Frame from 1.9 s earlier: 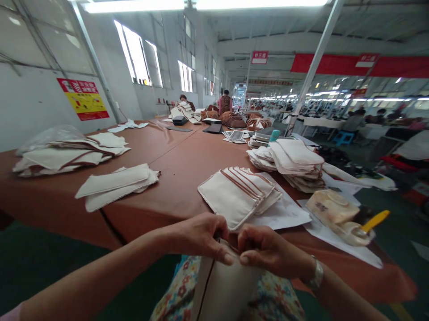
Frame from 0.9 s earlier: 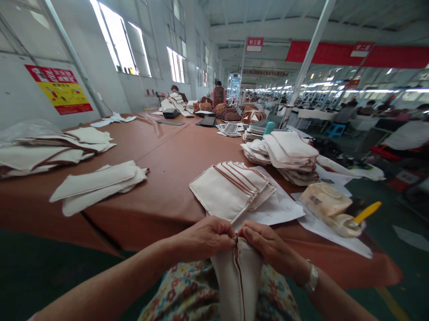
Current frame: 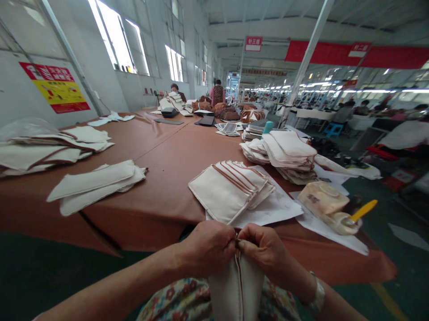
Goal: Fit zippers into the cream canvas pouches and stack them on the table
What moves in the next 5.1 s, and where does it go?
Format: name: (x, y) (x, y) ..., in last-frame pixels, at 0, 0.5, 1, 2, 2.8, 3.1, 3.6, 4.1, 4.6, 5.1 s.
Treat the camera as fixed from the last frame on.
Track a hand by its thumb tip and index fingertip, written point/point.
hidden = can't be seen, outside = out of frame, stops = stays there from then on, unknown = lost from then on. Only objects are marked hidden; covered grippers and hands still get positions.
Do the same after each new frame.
cream canvas pouch with brown trim: (237, 287) (239, 288) (235, 298) (241, 303) (240, 295) (239, 297) (234, 296) (226, 300) (225, 311) (221, 306)
left hand: (233, 246)/(227, 253) (242, 256)/(235, 260) (237, 265)/(237, 267) (248, 273)/(238, 285) (241, 259)/(234, 271) (239, 273)/(237, 276) (246, 275)/(242, 276) (243, 275)/(243, 272) (255, 297)/(246, 293) (243, 289)/(241, 287)
right hand: (239, 243)/(241, 250) (241, 248)/(241, 250) (246, 264)/(237, 269) (258, 272)/(266, 289) (254, 269)/(261, 280) (249, 271)/(256, 279) (256, 255)/(254, 267) (262, 273)/(251, 272) (259, 284)/(254, 296) (261, 278)/(250, 280)

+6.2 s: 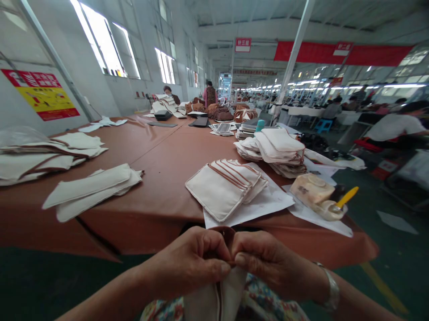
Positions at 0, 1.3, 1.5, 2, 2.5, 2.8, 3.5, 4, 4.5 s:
cream canvas pouch with brown trim: (216, 292) (266, 131) (267, 139) stops
cream canvas pouch with brown trim: (214, 192) (214, 192) (215, 189) (210, 192) (172, 220) (194, 249) (209, 287) (207, 282) (225, 268)
left hand: (235, 272)/(229, 275) (218, 201)/(222, 193) (233, 187)/(238, 183) (229, 194)/(232, 195) (182, 203)/(178, 210) (218, 228)/(207, 236) (206, 277)/(210, 264) (204, 249)/(207, 245) (217, 238)/(217, 243)
right hand: (238, 260)/(243, 274) (269, 144)/(269, 145) (244, 166)/(242, 168) (233, 183)/(228, 173) (227, 180)/(226, 177) (219, 189)/(206, 184) (218, 247)/(218, 259) (210, 233)/(217, 246) (219, 238)/(229, 240)

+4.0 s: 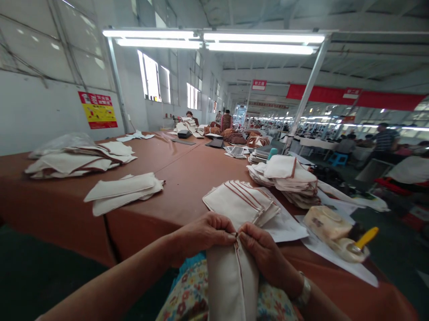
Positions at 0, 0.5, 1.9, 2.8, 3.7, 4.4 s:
cream canvas pouch with brown trim: (232, 281) (247, 273) (247, 284) (250, 277) (254, 277) (251, 284)
left hand: (239, 241)/(237, 243) (244, 240)/(244, 244) (253, 249)/(248, 256) (255, 233)/(247, 251) (249, 246)/(250, 248) (247, 250)/(244, 256)
right hand: (240, 233)/(243, 248) (248, 239)/(254, 244) (265, 245)/(256, 244) (258, 244)/(265, 260) (265, 244)/(270, 260) (265, 245)/(259, 256)

